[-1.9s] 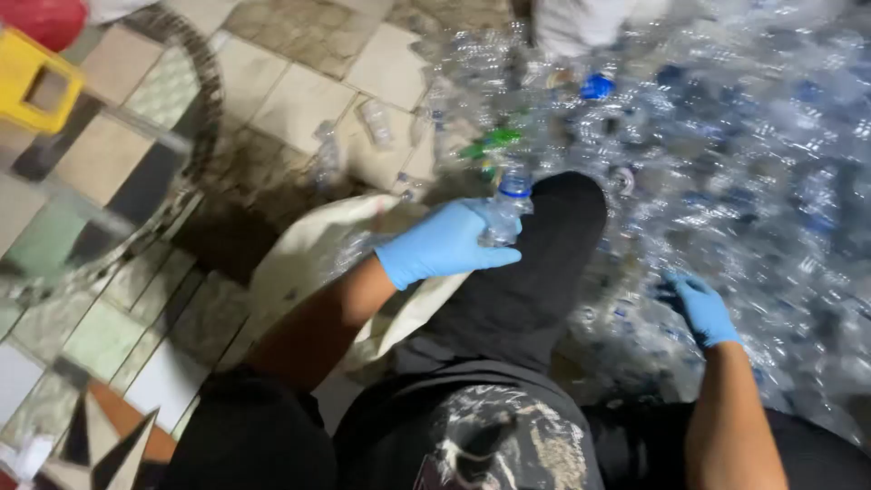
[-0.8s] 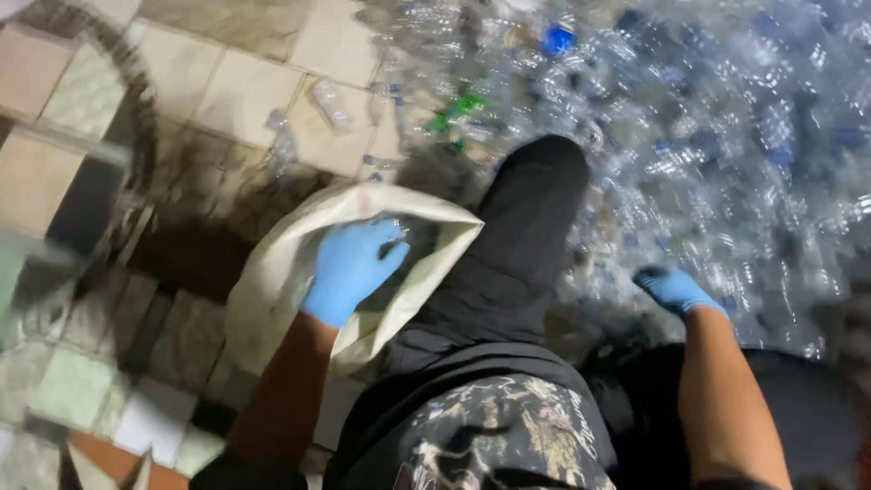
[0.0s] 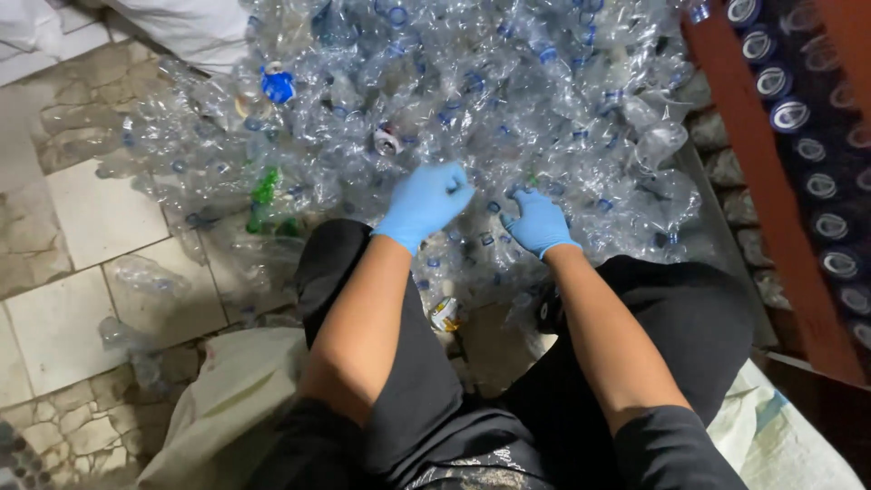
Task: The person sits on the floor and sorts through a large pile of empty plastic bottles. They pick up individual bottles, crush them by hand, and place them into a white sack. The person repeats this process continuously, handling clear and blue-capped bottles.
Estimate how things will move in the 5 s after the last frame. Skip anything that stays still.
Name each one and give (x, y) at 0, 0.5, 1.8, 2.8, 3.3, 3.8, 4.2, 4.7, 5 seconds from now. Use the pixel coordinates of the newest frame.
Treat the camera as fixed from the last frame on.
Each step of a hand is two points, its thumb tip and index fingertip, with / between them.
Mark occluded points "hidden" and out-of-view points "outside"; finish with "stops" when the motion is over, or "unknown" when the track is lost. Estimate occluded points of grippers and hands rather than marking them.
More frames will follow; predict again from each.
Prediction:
clear plastic bottle with blue neck ring: hidden (475, 204) (493, 242) (518, 239) (513, 272) (505, 233) (518, 311) (534, 333) (544, 310)
left hand: (467, 192)/(461, 193) (483, 205)/(476, 208) (497, 237)/(504, 254) (538, 264)/(543, 239) (520, 290)/(538, 276) (555, 278)/(555, 282) (533, 332)/(559, 329) (531, 350)/(574, 362) (551, 352)/(530, 347)
right hand: (502, 217)/(510, 200) (505, 168)/(542, 138) (529, 208)/(558, 147) (517, 196)/(516, 203) (516, 224)/(521, 230) (509, 184)/(508, 197) (539, 267)/(499, 254) (537, 248)/(514, 278) (532, 236)/(530, 270)

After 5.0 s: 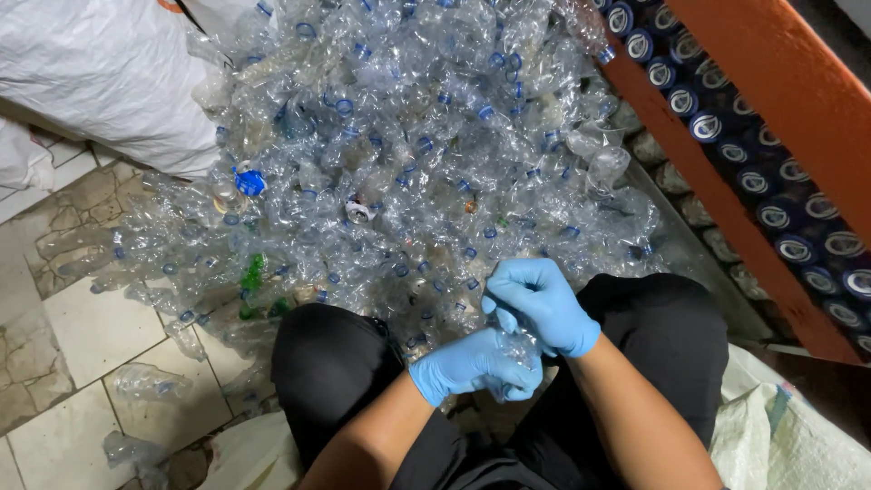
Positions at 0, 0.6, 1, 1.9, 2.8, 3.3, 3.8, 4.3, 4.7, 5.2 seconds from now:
clear plastic bottle with blue neck ring: (514, 346) (476, 299) (486, 350) (500, 362) (473, 365) (475, 379) (478, 360) (476, 352) (476, 363) (477, 365)
left hand: (532, 385)/(511, 384) (517, 330)/(510, 329) (517, 374)/(514, 374) (485, 383)/(540, 385) (481, 365)/(502, 391) (487, 395)/(480, 401) (486, 390)/(485, 360) (474, 380)/(470, 341) (463, 378)/(473, 339) (469, 359)/(480, 348)
right hand: (486, 279)/(492, 311) (458, 260)/(473, 277) (489, 289)/(460, 300) (498, 262)/(484, 297) (472, 376)/(475, 341) (493, 379)/(492, 347) (487, 368)/(492, 346) (484, 366)/(493, 362) (475, 385)/(488, 385) (476, 391)/(485, 386)

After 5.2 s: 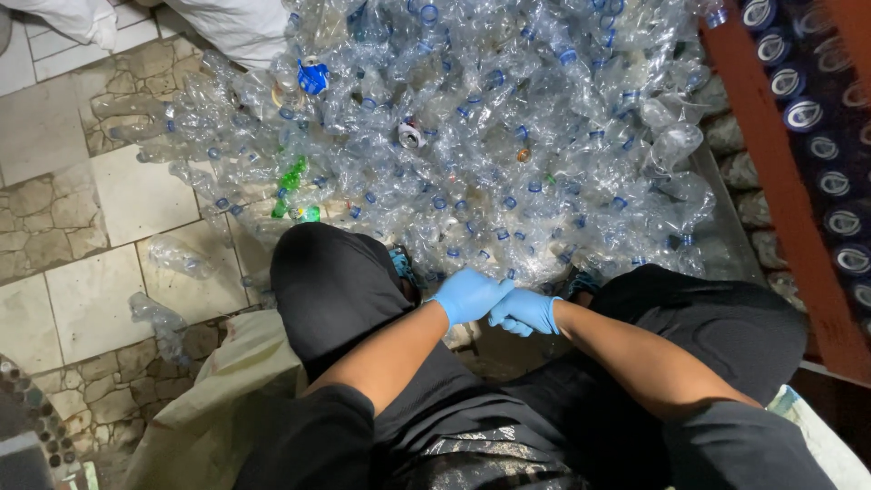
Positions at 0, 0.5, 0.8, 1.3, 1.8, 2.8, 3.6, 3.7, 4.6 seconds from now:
clear plastic bottle with blue neck ring: (497, 299) (490, 283) (491, 261) (381, 330) outside hidden hidden hidden hidden
left hand: (489, 293)/(503, 285) (481, 289)/(491, 275) (483, 285)/(484, 245) (376, 353)/(357, 304) outside (420, 209)/(418, 183) (412, 161)/(394, 166) (416, 169)/(403, 170) (396, 213)/(389, 200)
right hand: (491, 323)/(501, 319) (496, 307)/(501, 299) (506, 281)/(503, 250) (511, 266)/(503, 229) (528, 255)/(529, 238) (519, 278)/(517, 249) (504, 286)/(500, 256) (501, 287)/(497, 255) (498, 287)/(493, 255)

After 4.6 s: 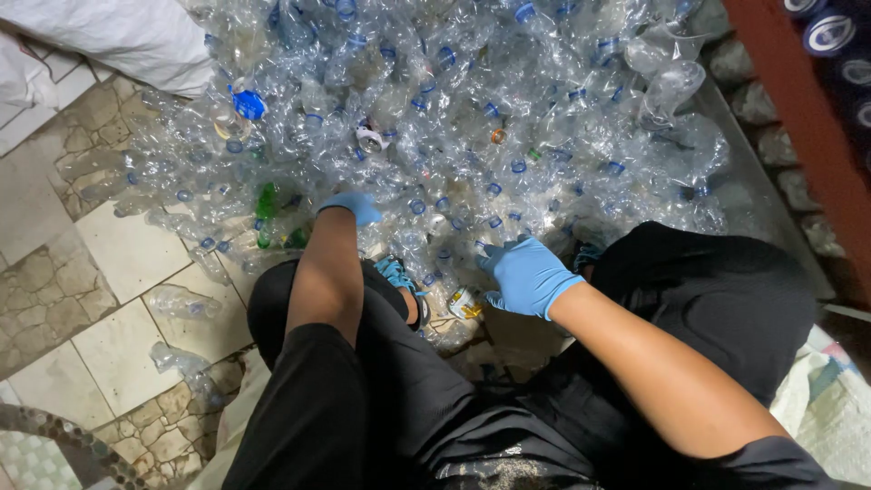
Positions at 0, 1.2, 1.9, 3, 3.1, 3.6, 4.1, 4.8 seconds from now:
clear plastic bottle with blue neck ring: hidden (487, 251) (455, 354) (531, 362) (530, 360) (504, 350) (504, 341) (516, 259)
left hand: (379, 220)/(370, 205) (510, 304)/(472, 243) (507, 389)/(482, 367) (578, 483)/(532, 387) (568, 476)/(529, 382) (532, 467)/(508, 382) (551, 447)/(523, 392) (529, 326)/(510, 292)
right hand: (489, 296)/(479, 261) (488, 257)/(486, 222) (420, 357)/(410, 346) (484, 314)/(472, 301) (484, 315)/(471, 304) (467, 293)/(454, 283) (467, 289)/(455, 273) (519, 252)/(509, 213)

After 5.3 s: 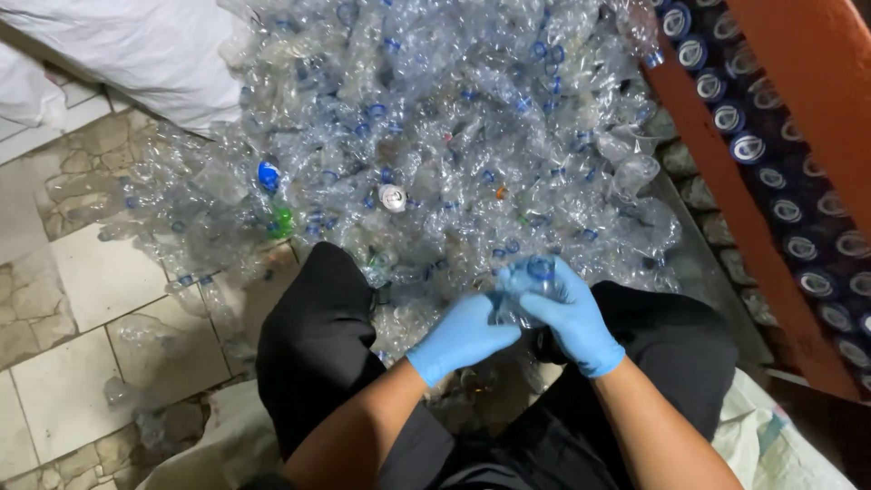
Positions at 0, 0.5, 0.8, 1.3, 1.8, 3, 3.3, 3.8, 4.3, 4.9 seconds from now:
clear plastic bottle with blue neck ring: (521, 295) (522, 270) (520, 297) (524, 301) (530, 284) (443, 289) outside outside hidden hidden
left hand: (519, 333)/(517, 319) (528, 313)/(503, 300) (504, 334)/(513, 342) (522, 341)/(516, 338) (535, 318)/(519, 346) (450, 343)/(450, 321) outside/(223, 485) outside (386, 351)/(364, 317) (499, 269)/(489, 263)
right hand: (520, 300)/(525, 263) (523, 266)/(528, 235) (548, 286)/(509, 268) (509, 294)/(509, 269) (531, 294)/(517, 234) (495, 275)/(486, 242) (495, 288)/(482, 273) (505, 306)/(491, 296) (468, 270)/(471, 257) (474, 263)/(479, 253)

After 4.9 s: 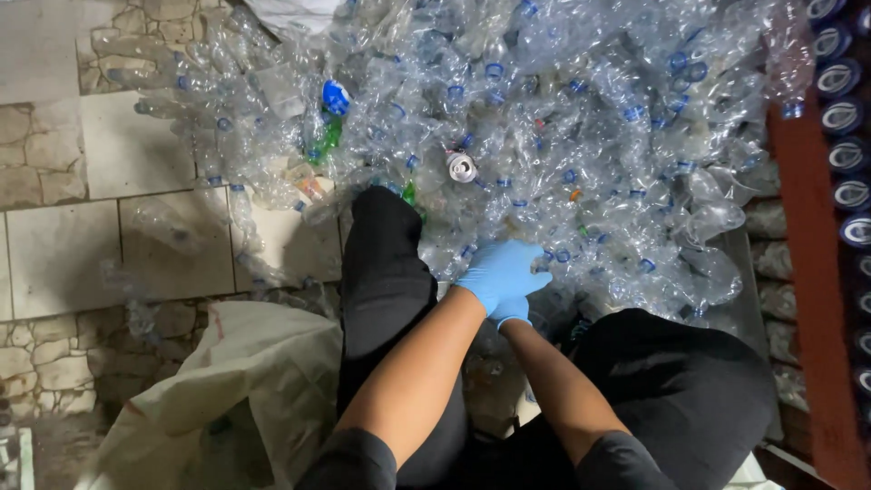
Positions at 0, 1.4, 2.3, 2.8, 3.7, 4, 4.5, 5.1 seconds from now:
clear plastic bottle with blue neck ring: hidden (543, 293) (555, 291) (526, 256) (538, 290) (527, 287) (510, 271) (501, 267)
left hand: (548, 275)/(537, 265) (574, 310)/(570, 285) (536, 327)/(577, 301) (538, 268)/(530, 257) (552, 336)/(553, 326) (546, 313)/(534, 306) (533, 285)/(525, 274) (533, 290)/(511, 282)
right hand: (506, 260)/(512, 250) (555, 273)/(552, 215) (581, 256)/(559, 237) (528, 232)/(543, 213) (544, 293)/(530, 260) (526, 289)/(542, 262) (510, 258)/(523, 252) (506, 237)/(504, 225)

